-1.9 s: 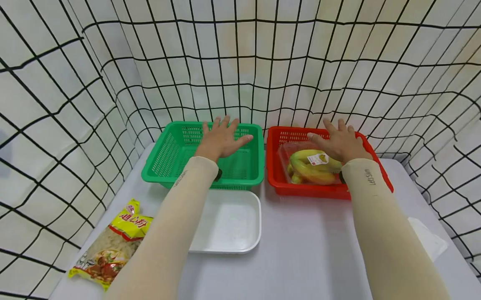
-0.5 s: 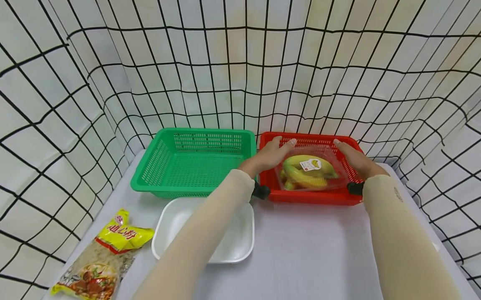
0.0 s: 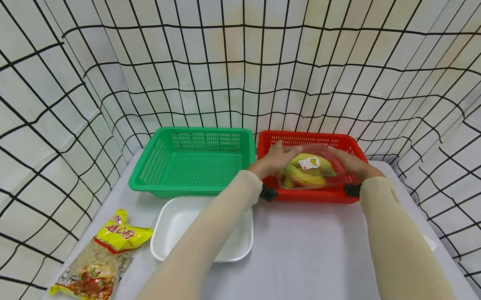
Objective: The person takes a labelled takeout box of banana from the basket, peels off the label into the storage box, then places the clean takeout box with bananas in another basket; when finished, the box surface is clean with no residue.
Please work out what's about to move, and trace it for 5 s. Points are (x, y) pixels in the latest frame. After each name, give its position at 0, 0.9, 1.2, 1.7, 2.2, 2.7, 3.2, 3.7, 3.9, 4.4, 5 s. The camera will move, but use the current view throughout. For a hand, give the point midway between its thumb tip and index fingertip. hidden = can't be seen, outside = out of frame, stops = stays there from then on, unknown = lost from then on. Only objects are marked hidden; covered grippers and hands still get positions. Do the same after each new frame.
clear plastic box of bananas: (309, 168) (308, 167) (308, 167) (309, 165) (310, 162) (313, 158) (317, 158) (320, 171) (321, 176) (322, 193) (324, 217)
white banana sticker label: (310, 163) (309, 163) (310, 163) (310, 160) (313, 156) (315, 151) (320, 150) (323, 164) (325, 171) (326, 190) (328, 215)
left hand: (281, 145) (280, 159) (280, 159) (280, 157) (281, 152) (283, 147) (284, 146) (286, 158) (287, 164) (287, 183) unknown
right hand: (317, 153) (318, 164) (319, 164) (321, 161) (323, 159) (328, 153) (336, 153) (343, 169) (346, 176) (350, 197) (354, 220)

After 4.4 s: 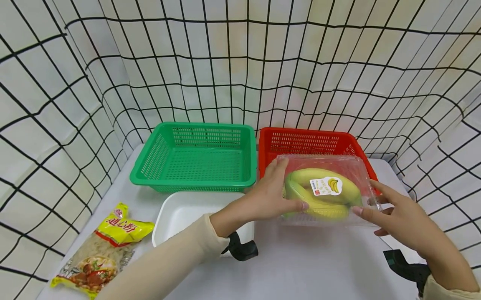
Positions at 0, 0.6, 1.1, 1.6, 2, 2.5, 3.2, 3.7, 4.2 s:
clear plastic box of bananas: (323, 190) (324, 213) (318, 230) (315, 234) (314, 235) (312, 235) (312, 232) stops
white banana sticker label: (326, 187) (328, 211) (321, 227) (316, 231) (315, 232) (314, 231) (314, 228) stops
right hand: (350, 194) (353, 216) (346, 234) (338, 239) (336, 240) (334, 238) (334, 234) stops

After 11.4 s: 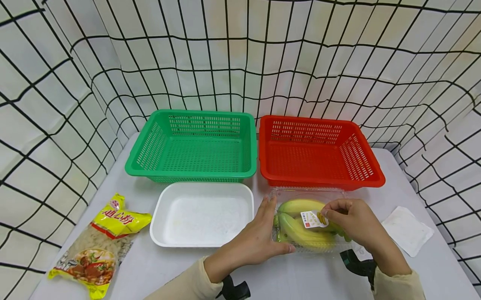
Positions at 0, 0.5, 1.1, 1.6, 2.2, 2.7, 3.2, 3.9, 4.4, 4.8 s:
white banana sticker label: (314, 219) (314, 219) (313, 220) (310, 218) (304, 215) (296, 214) (284, 214) (257, 219) (241, 218) (233, 219)
right hand: (311, 213) (311, 214) (309, 213) (307, 212) (303, 209) (297, 210) (284, 211) (260, 215) (243, 215) (234, 216)

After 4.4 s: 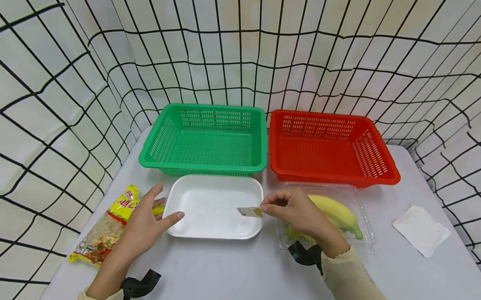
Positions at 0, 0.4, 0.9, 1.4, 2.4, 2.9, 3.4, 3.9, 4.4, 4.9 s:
white banana sticker label: (250, 212) (242, 213) (235, 217) (230, 223) (230, 223) (229, 224) (229, 227) (232, 228) (241, 232) (242, 231)
left hand: (165, 196) (166, 203) (167, 204) (169, 205) (170, 210) stops
right hand: (253, 209) (244, 209) (235, 214) (232, 221) (232, 221) (231, 223) (230, 225) (230, 225) (230, 226) (230, 221)

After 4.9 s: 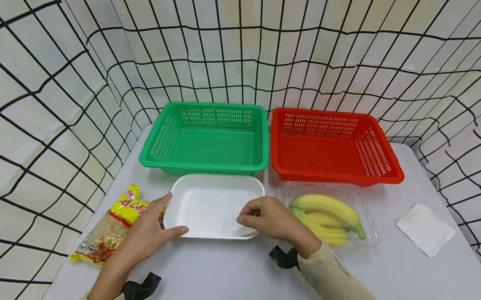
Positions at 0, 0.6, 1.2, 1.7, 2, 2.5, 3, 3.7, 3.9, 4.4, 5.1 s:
clear plastic box of bananas: (327, 217) (327, 217) (327, 217) (327, 217) (327, 217) (327, 217) (326, 218) (328, 221) (331, 222) (324, 211) (284, 171)
left hand: (171, 210) (171, 210) (212, 214) (268, 237) (284, 240) (284, 235) (284, 226) (283, 227) (283, 229) (274, 218) (232, 177)
right hand: (231, 221) (245, 214) (310, 196) (356, 204) (358, 210) (351, 218) (349, 222) (353, 226) (357, 227) (356, 216) (312, 172)

